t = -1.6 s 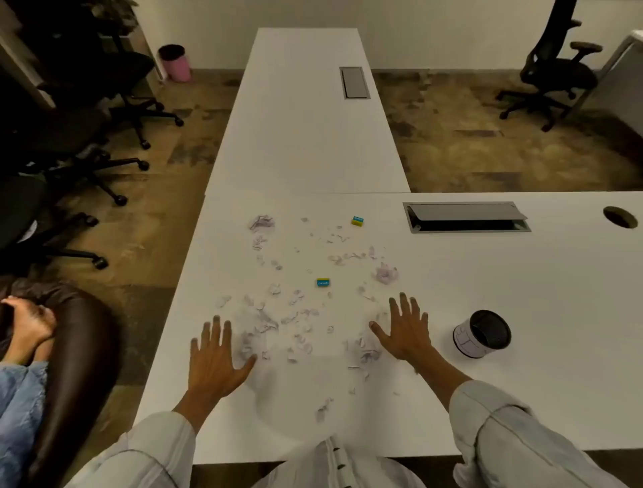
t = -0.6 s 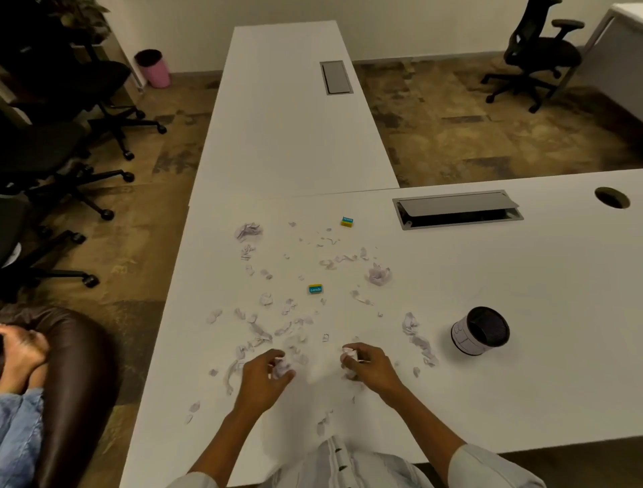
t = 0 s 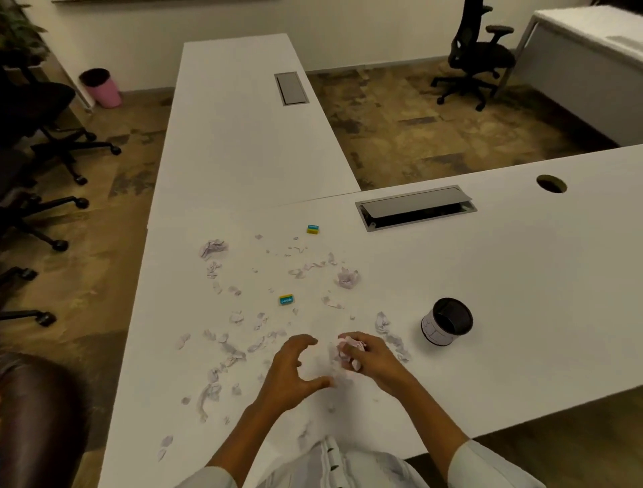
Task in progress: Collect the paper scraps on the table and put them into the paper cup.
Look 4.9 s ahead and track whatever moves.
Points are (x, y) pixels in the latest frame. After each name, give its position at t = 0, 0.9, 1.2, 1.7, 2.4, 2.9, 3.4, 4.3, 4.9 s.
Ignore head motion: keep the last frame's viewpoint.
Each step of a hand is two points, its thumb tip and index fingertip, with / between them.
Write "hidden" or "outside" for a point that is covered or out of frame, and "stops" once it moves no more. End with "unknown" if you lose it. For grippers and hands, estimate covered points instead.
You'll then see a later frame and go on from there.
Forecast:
handful of crumpled paper scraps: (350, 351) (447, 318) (447, 318) (447, 318) hidden hidden hidden hidden hidden
left hand: (336, 378)/(318, 341) (313, 441)/(308, 411) (298, 428)/(303, 426) (271, 424)/(271, 423) (347, 358)/(345, 356) (449, 312)/(443, 301) (376, 362)/(357, 334) (295, 420)/(259, 361) (307, 419)/(308, 388)
right hand: (341, 344)/(338, 340) (406, 332)/(416, 316) (368, 367)/(396, 335) (335, 424)/(325, 393) (435, 309)/(436, 305) (477, 301)/(477, 294) (416, 386)/(423, 368) (329, 407)/(331, 356) (363, 431)/(350, 425)

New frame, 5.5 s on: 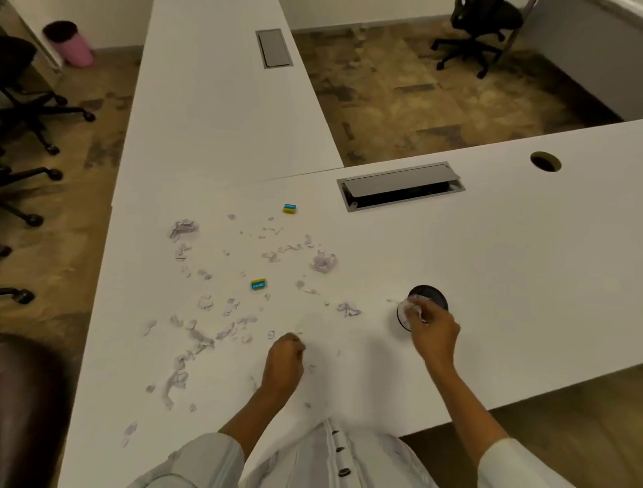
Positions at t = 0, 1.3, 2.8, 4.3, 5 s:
crumpled paper ball: (323, 262) (323, 262) (323, 262) (323, 262) (344, 270)
left hand: (295, 356)/(302, 356) (285, 354)/(260, 319) (222, 364)/(230, 361) (330, 318)/(319, 292) (212, 344)/(189, 309)
right hand: (410, 305)/(408, 302) (359, 329)/(380, 305) (322, 343)/(318, 338) (384, 286)/(382, 275) (321, 272)/(315, 261)

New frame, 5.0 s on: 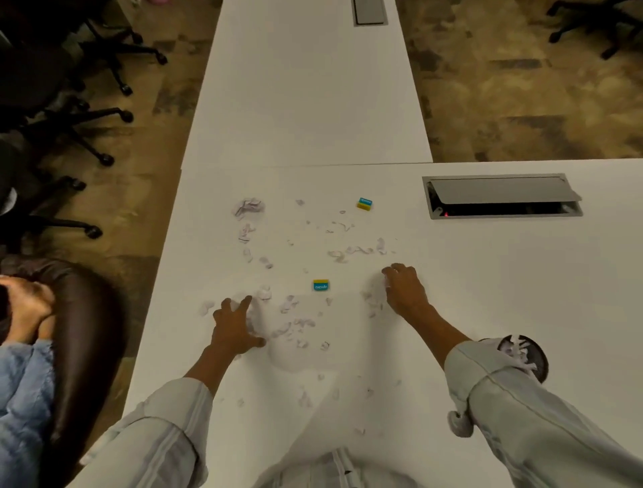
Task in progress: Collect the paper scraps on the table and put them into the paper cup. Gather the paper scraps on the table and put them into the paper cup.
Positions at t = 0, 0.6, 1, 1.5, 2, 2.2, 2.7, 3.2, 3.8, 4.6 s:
crumpled paper ball: (424, 297) (459, 323) (525, 358) hidden hidden hidden hidden hidden hidden hidden
left hand: (267, 343)/(248, 299) (269, 331)/(275, 328) (369, 309)/(371, 305) (546, 381)/(541, 363) (479, 357)/(471, 330) (429, 358)/(423, 340) (374, 345)/(366, 328) (284, 315)/(256, 283) (266, 238)/(246, 194) (272, 293)/(279, 268)
right hand: (391, 287)/(386, 272) (449, 316)/(449, 317) (525, 363)/(526, 355) (563, 384)/(572, 377) (538, 366)/(531, 352) (516, 365)/(511, 360) (519, 333)/(517, 324) (383, 272)/(395, 247) (346, 218)/(360, 198) (327, 324)/(319, 303)

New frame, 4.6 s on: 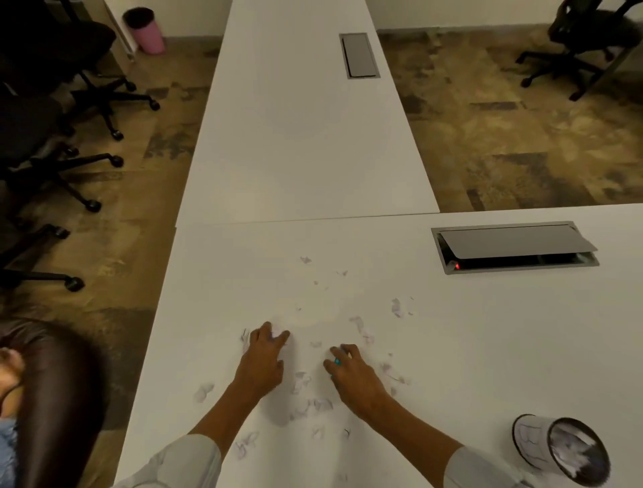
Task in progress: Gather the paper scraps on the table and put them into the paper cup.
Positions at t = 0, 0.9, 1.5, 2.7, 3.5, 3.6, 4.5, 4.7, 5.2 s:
blue and yellow eraser: (338, 361) (517, 421) hidden hidden hidden hidden hidden hidden hidden
left hand: (280, 370)/(286, 338) (403, 405)/(420, 408) (604, 467)/(607, 445) (353, 480)/(332, 426) outside outside outside outside/(275, 466) (233, 433)/(187, 380)
right hand: (344, 403)/(332, 378) (499, 423)/(505, 413) outside (466, 480)/(462, 456) outside outside outside/(350, 469) outside/(324, 440) (382, 399)/(423, 368)

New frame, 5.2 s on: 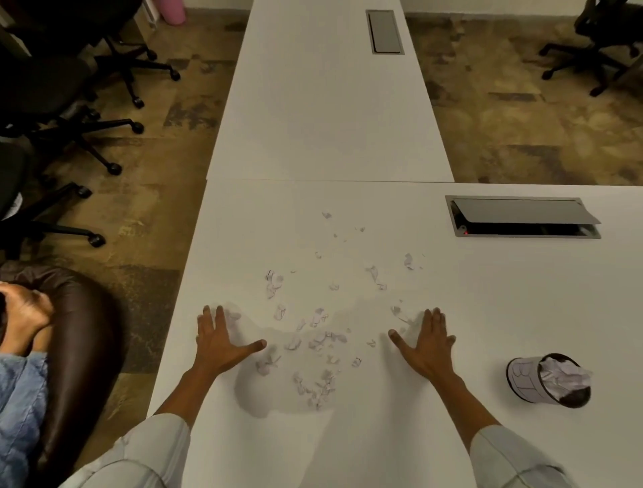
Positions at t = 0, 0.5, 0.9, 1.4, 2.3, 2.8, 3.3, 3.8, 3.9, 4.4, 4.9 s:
pile of torn paper scraps: (323, 342) (323, 342) (322, 340) (322, 340) (330, 338) (324, 340) (322, 346) (324, 365) (322, 366) (319, 365) (310, 370)
left hand: (265, 342)/(220, 305) (312, 353)/(276, 297) (303, 284)/(271, 241) (336, 251)/(319, 203) (343, 349)/(336, 296) (304, 298)/(275, 254) (329, 361)/(308, 310) (299, 395)/(250, 343) (305, 413)/(255, 354) (337, 417)/(295, 340) (313, 413)/(283, 331)
right hand: (392, 332)/(430, 311) (363, 317)/(392, 292) (407, 256)/(434, 246) (358, 248)/(378, 224) (336, 339)/(338, 302) (374, 273)/(389, 251) (336, 348)/(342, 313) (382, 394)/(413, 360) (368, 402)/(401, 367) (337, 344)/(358, 311) (317, 335)/(323, 301)

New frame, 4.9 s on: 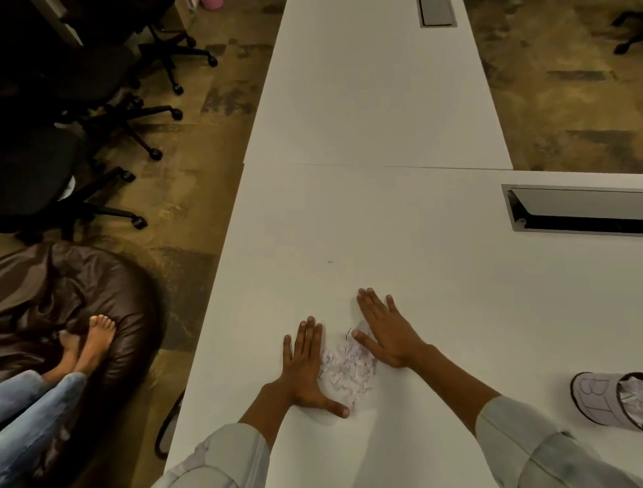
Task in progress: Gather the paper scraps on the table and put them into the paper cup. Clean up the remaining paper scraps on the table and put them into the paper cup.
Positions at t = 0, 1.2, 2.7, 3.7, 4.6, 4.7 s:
pile of torn paper scraps: (347, 367) (353, 369) (521, 376) outside (633, 393) (632, 393)
left hand: (350, 413)/(319, 324) (355, 412)/(322, 328) (444, 357)/(448, 370) outside (639, 404)/(640, 377) (621, 395)/(619, 368)
right hand: (355, 330)/(362, 294) (360, 375)/(369, 325) (513, 384)/(512, 375) outside (635, 396)/(641, 398) (638, 398)/(642, 399)

